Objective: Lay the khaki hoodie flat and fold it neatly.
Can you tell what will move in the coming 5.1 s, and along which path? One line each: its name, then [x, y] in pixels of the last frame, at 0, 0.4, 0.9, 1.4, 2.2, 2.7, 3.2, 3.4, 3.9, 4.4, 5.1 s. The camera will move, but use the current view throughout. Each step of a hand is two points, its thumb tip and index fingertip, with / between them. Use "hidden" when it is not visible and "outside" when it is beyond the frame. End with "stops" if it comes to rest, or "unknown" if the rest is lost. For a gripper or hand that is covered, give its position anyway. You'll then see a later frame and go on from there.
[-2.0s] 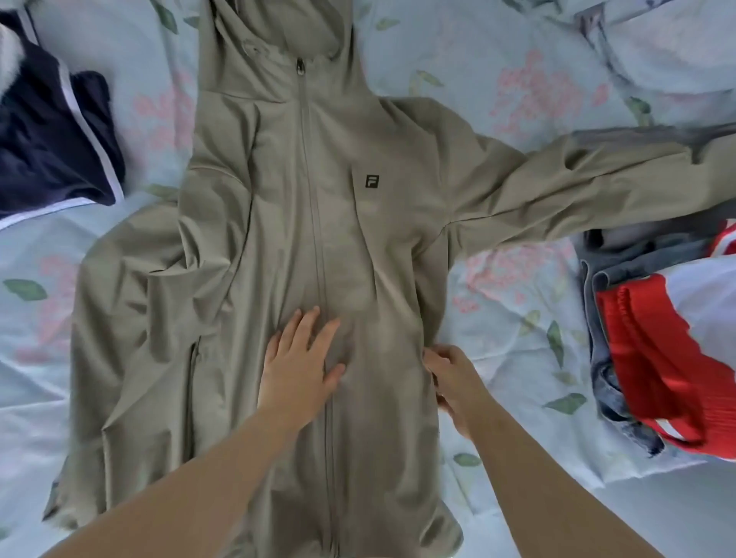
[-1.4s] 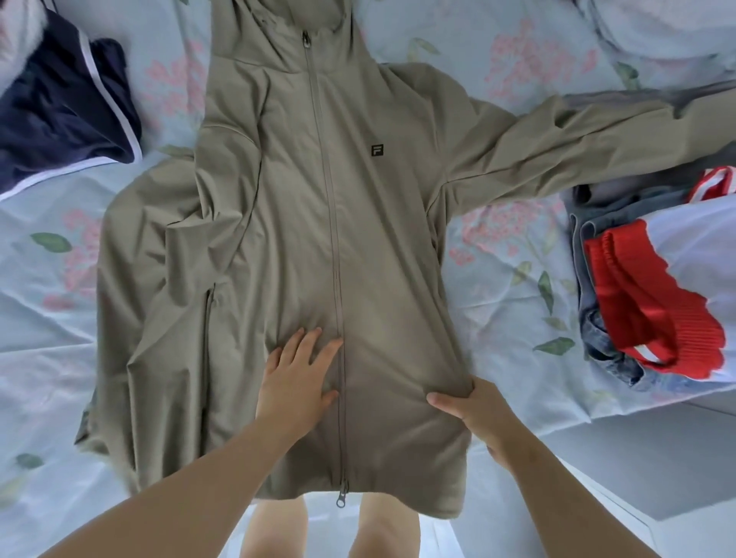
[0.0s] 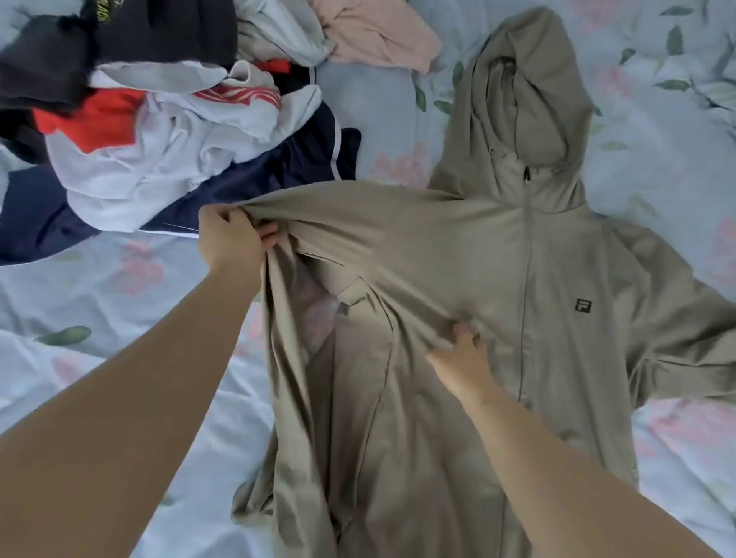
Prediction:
khaki hoodie: [506, 380] [497, 369] [500, 378] [495, 395] [494, 432] [493, 431] [487, 420] [494, 431] [481, 425] [461, 422] [468, 415]
left hand: [233, 220]/[241, 214] [316, 281]/[308, 279] [246, 409]/[243, 396] outside/[320, 549] [280, 549]/[291, 546] [250, 547]/[271, 526] [268, 548]/[289, 516] [254, 553]/[277, 524] [277, 555]/[268, 528] [212, 543]/[219, 527] [225, 428]/[205, 417]
right hand: [428, 347]/[453, 322] [402, 309]/[410, 294] [395, 369]/[404, 347] [382, 539]/[392, 544] outside outside outside outside outside outside [365, 481]/[369, 433]

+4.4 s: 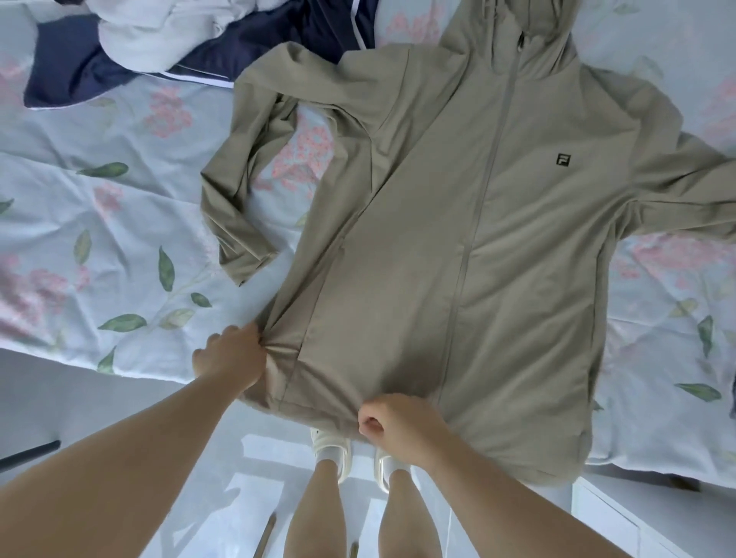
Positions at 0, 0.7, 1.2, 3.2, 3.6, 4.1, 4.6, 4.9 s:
khaki hoodie: [466, 236] [472, 234] [441, 196] [564, 142] [504, 200] [486, 202] [485, 199] [525, 184]
left hand: [246, 334]/[251, 331] [255, 241]/[236, 238] [145, 182]/[161, 172] outside [518, 180]/[529, 179] [513, 183]/[511, 182] [585, 222]/[576, 190] [570, 169]/[559, 152]
right hand: [364, 413]/[361, 416] [379, 285]/[382, 255] [309, 210]/[318, 196] [631, 209]/[633, 205] [620, 213]/[616, 219] [649, 202]/[654, 204] outside outside

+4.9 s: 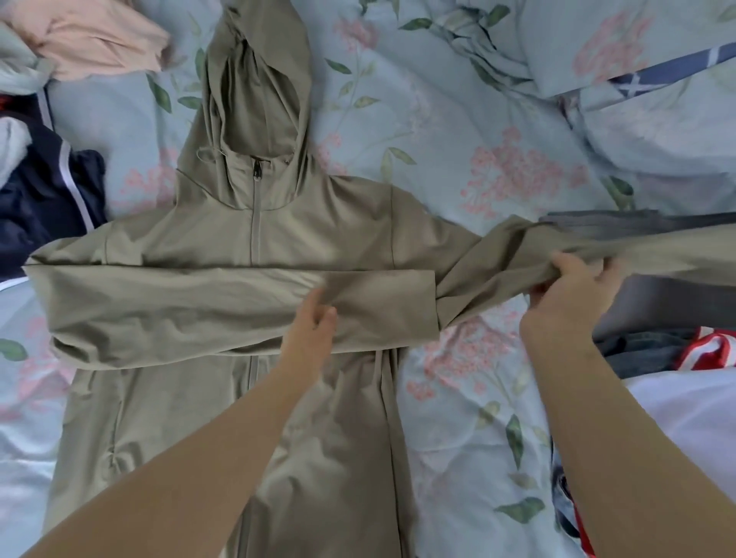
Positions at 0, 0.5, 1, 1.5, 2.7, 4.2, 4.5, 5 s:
khaki hoodie: [253, 368] [246, 375] [246, 368] [243, 371] [261, 364] [265, 304] [268, 303] [237, 321]
left hand: [329, 305]/[322, 282] [274, 307]/[263, 303] [282, 294]/[272, 288] [102, 311]/[125, 306] [114, 328]/[109, 325] [249, 210]/[239, 187] [250, 211]/[239, 188] [130, 168]/[170, 171]
right hand: [550, 254]/[600, 240] [388, 337]/[384, 325] [367, 345]/[368, 325] [319, 313]/[326, 281] [331, 289]/[344, 258] [287, 89]/[288, 60] [295, 65]/[302, 65] [235, 211]/[236, 212]

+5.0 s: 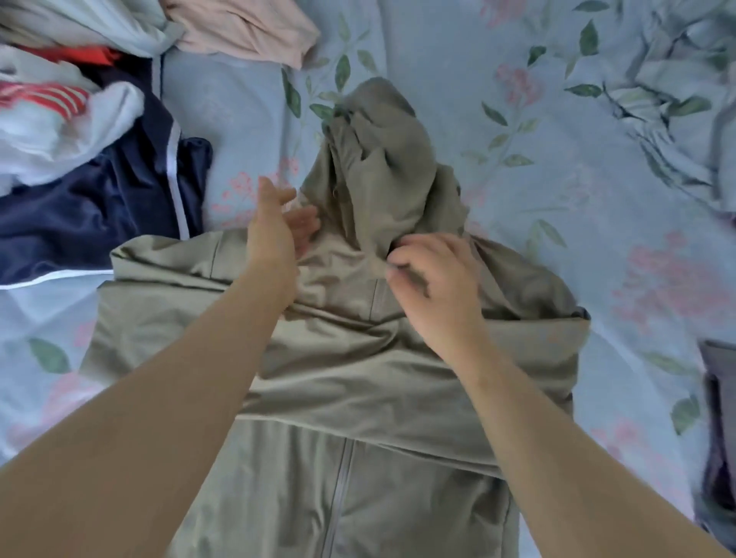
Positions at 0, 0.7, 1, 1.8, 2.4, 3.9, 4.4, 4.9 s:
khaki hoodie: [351, 403] [343, 469] [334, 462] [333, 468] [320, 515] [322, 499] [308, 469] [343, 363]
left hand: [261, 180]/[300, 191] [265, 326]/[283, 293] [239, 347]/[257, 367] [356, 352]/[275, 321] [258, 406]/[235, 413] outside [17, 425]/[56, 446] [260, 415]/[238, 360]
right hand: [386, 269]/[384, 269] [411, 313]/[420, 334] [462, 385]/[438, 388] [400, 378]/[406, 397] [403, 454]/[405, 449] outside [551, 542]/[520, 550] [466, 440]/[521, 418]

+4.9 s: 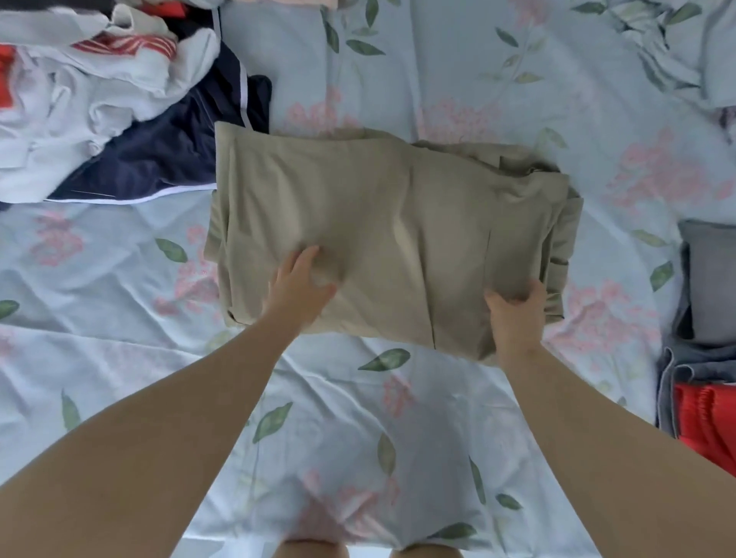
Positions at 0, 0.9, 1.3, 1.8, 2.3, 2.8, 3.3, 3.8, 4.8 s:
khaki hoodie: [391, 242] [390, 241] [397, 241] [383, 242] [395, 266] [448, 318] [449, 322] [449, 309] [399, 305]
left hand: [333, 280]/[311, 246] [330, 318]/[315, 288] [247, 339]/[229, 332] [190, 299]/[201, 306] [249, 325]/[240, 327] [398, 277]/[396, 248] [436, 253]/[413, 232] [435, 244]/[409, 206] [341, 225]/[336, 212]
right hand: [486, 290]/[527, 277] [534, 357]/[533, 355] [457, 342]/[462, 355] [418, 322]/[421, 326] [428, 347]/[440, 347] [502, 389]/[512, 388] [503, 371]/[515, 379] [498, 352]/[504, 364] [515, 316]/[501, 308]

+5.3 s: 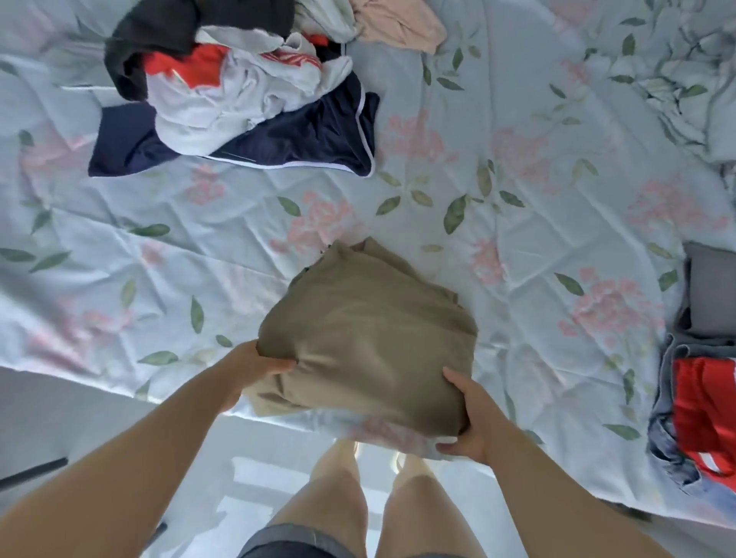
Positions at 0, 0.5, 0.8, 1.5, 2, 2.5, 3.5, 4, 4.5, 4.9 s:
khaki hoodie: [368, 339] [370, 334] [423, 238] [411, 328] [394, 316] [392, 323] [405, 317] [629, 317] outside outside
left hand: [296, 370]/[289, 354] [315, 306]/[311, 310] [316, 203]/[338, 185] [363, 312]/[322, 287] [335, 289]/[311, 286] [375, 281]/[374, 261] [354, 272]/[347, 285] [586, 225]/[559, 237] outside outside
right hand: [434, 370]/[433, 384] [444, 337]/[436, 331] [540, 258]/[535, 238] [472, 341]/[488, 345] [470, 299]/[491, 293] [420, 280]/[420, 270] [465, 293]/[465, 302] outside outside outside

